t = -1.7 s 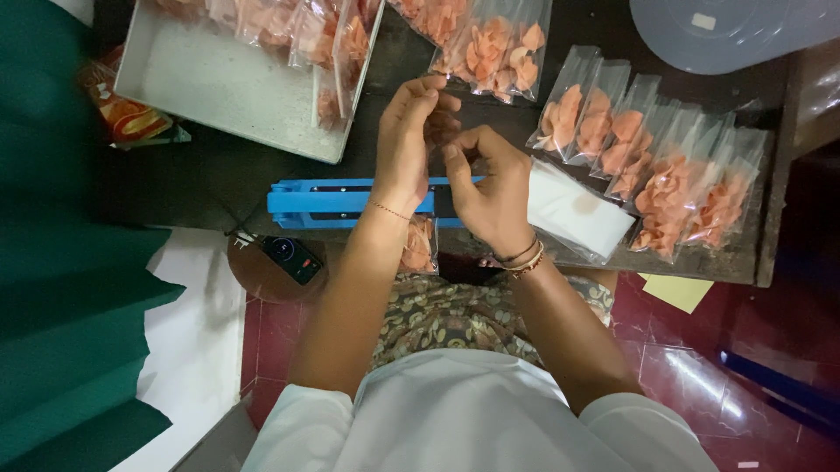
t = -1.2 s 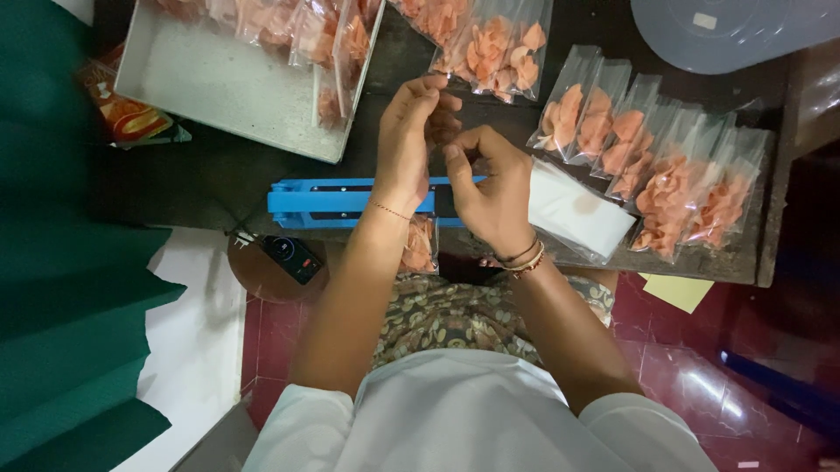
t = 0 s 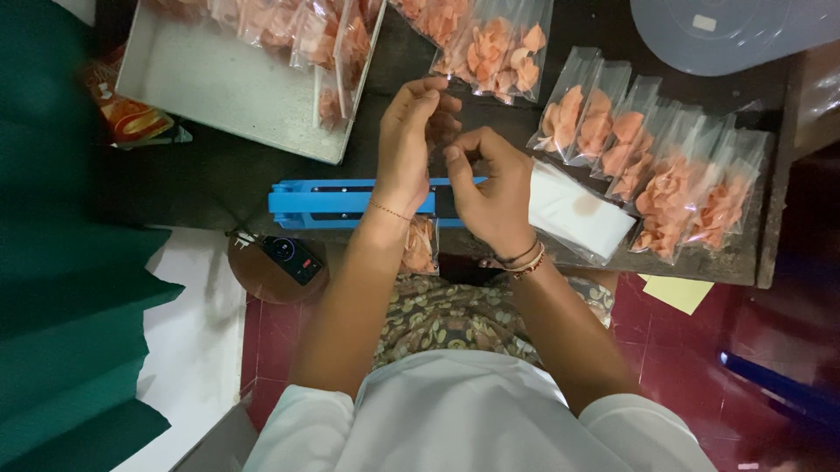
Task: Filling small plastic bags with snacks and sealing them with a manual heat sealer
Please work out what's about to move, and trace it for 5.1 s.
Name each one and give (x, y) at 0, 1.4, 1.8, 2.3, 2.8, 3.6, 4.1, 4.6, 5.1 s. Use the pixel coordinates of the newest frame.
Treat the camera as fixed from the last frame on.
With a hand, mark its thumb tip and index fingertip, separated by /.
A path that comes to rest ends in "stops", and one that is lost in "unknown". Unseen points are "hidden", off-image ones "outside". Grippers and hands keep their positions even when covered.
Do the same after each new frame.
clear bag of orange snacks: (420, 245) (420, 245) (420, 247) (416, 245) (416, 247) (415, 240) (413, 244) (412, 257) (426, 279)
left hand: (431, 96)/(445, 85) (433, 93)/(449, 86) (428, 92)/(439, 81) (251, 215)/(252, 181) (259, 275)/(280, 274) (377, 247)/(396, 247) (373, 238)/(402, 242) (371, 243)/(398, 244) (425, 265)/(430, 262)
right hand: (455, 146)/(455, 163) (493, 259)/(485, 270) (419, 256)/(428, 279) (427, 259)/(426, 277) (419, 260)/(426, 279) (421, 252)/(425, 274) (421, 255)/(424, 280) (425, 269)/(429, 297) (441, 292)/(446, 277)

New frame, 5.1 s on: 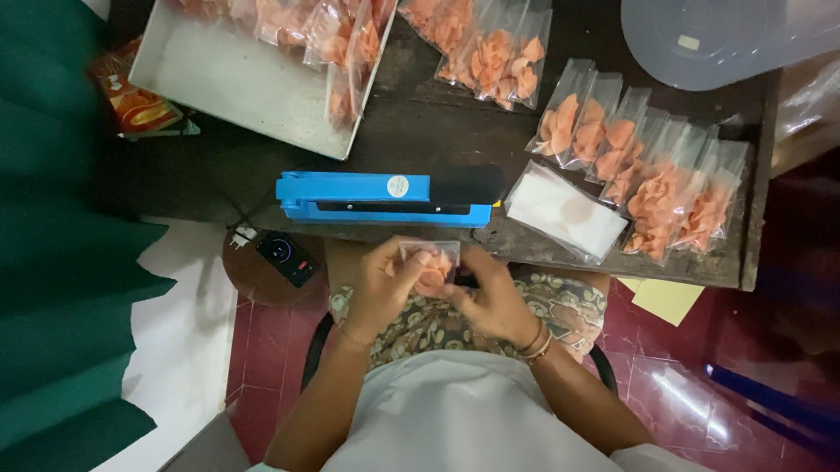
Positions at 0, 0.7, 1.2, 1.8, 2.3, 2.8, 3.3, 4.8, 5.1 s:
clear bag of orange snacks: (430, 266) (444, 273) (450, 272) (450, 273) (454, 269) (450, 277) (458, 267) (453, 287) (453, 287)
left hand: (430, 253)/(435, 251) (449, 270)/(449, 261) (437, 264)/(439, 265) (431, 261)/(433, 263) (433, 259)/(433, 259) (428, 254)/(414, 238) (460, 277)/(453, 261) (433, 268)/(434, 268) (435, 268)/(435, 267)
right hand: (444, 282)/(448, 268) (468, 260)/(467, 264) (472, 263)/(469, 262) (481, 257)/(480, 259) (481, 258)/(480, 253) (465, 277)/(468, 246) (468, 273)/(461, 259) (471, 291)/(460, 276) (470, 291)/(457, 274)

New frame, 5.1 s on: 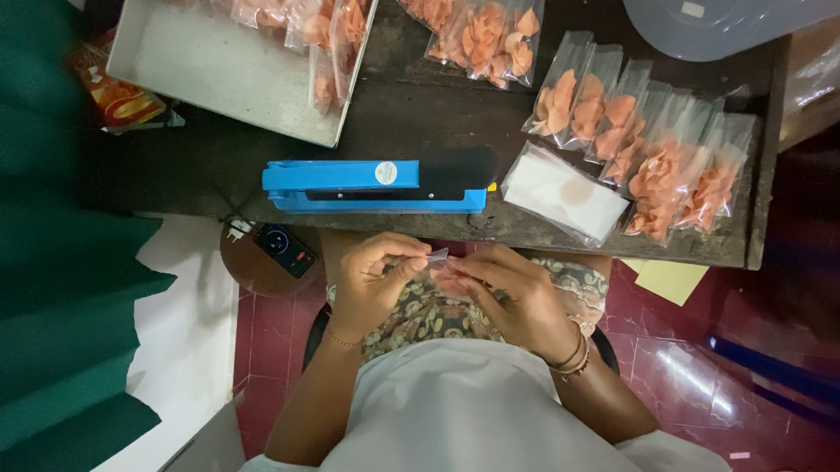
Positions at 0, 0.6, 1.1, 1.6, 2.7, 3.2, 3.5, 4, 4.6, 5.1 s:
clear bag of orange snacks: (445, 273) (396, 264) (176, 75) (284, 78) (306, 85) stops
clear bag of orange snacks: (659, 163) (659, 163) (659, 163) (659, 163) (673, 154) (672, 171) (497, 262) (462, 265) (466, 299) (468, 290)
left hand: (426, 254)/(426, 253) (367, 263)/(357, 239) (175, 73)/(172, 67) (271, 70)/(265, 55) (195, 121)/(218, 120) (393, 270)/(395, 256) (494, 258)/(489, 243) (450, 259)/(455, 262) (447, 256)/(454, 252) (437, 262)/(458, 259)
right hand: (463, 277)/(449, 260) (475, 278)/(462, 242) (492, 282)/(481, 263) (499, 285)/(489, 263) (667, 172)/(704, 140) (637, 182)/(657, 179) (479, 293)/(499, 249) (491, 260)/(495, 256) (493, 251)/(481, 249) (497, 260)/(481, 259)

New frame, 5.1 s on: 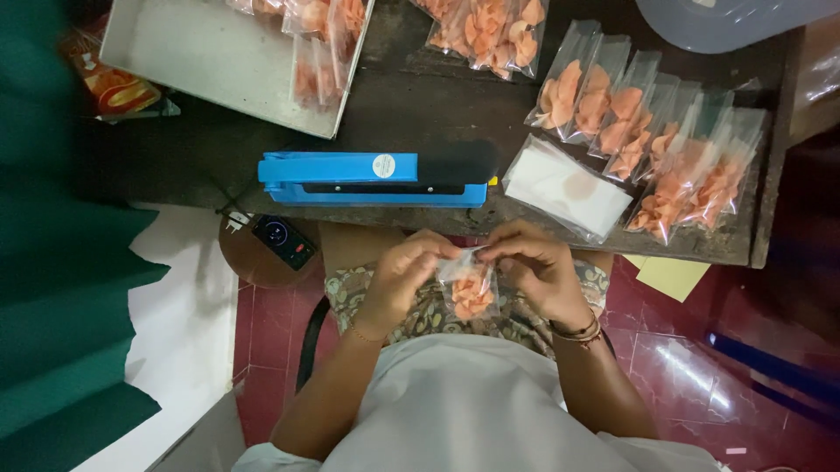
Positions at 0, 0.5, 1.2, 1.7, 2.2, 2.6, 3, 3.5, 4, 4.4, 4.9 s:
clear bag of orange snacks: (469, 286) (459, 262) (453, 258) (423, 235) (407, 219) (410, 216) (412, 218) stops
left hand: (437, 257)/(459, 254) (468, 265)/(467, 238) (457, 239)/(448, 259) (431, 215)/(424, 241) (413, 195)/(409, 226) (415, 187)/(405, 230) (410, 191)/(409, 224) (416, 192)/(415, 227) (410, 194)/(409, 233) (328, 213)/(338, 206) (493, 73)/(464, 63)
right hand: (498, 255)/(482, 254) (486, 249)/(485, 243) (467, 245)/(465, 239) (458, 234)/(456, 217) (485, 229)/(480, 213) (476, 213)/(487, 157) (493, 199)/(486, 163) (472, 210)/(484, 169) (460, 208)/(481, 168) stops

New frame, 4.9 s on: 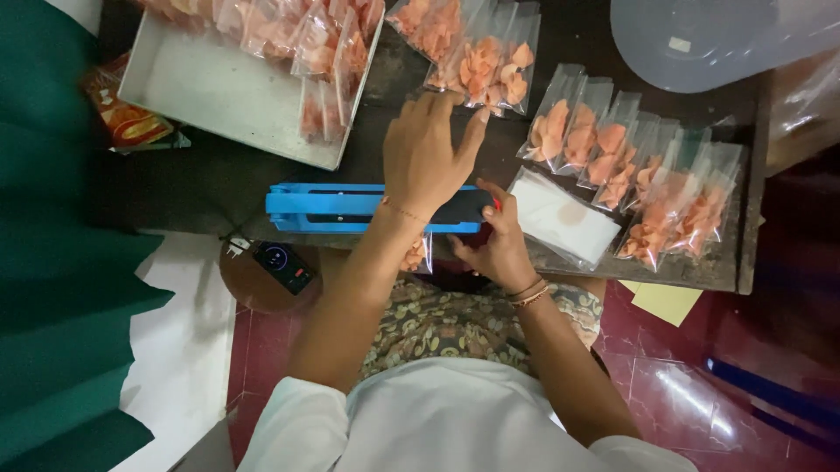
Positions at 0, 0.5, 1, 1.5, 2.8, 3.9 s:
left hand: (487, 114)/(460, 104) (508, 68)/(496, 53) (498, 85)/(489, 89) (478, 91)/(485, 89) (470, 143)/(470, 134) (520, 101)/(509, 99)
right hand: (452, 232)/(482, 202) (453, 234)/(482, 203) (516, 217)/(493, 188) (447, 124)/(455, 66) (410, 130)/(419, 100) (527, 151)/(525, 134)

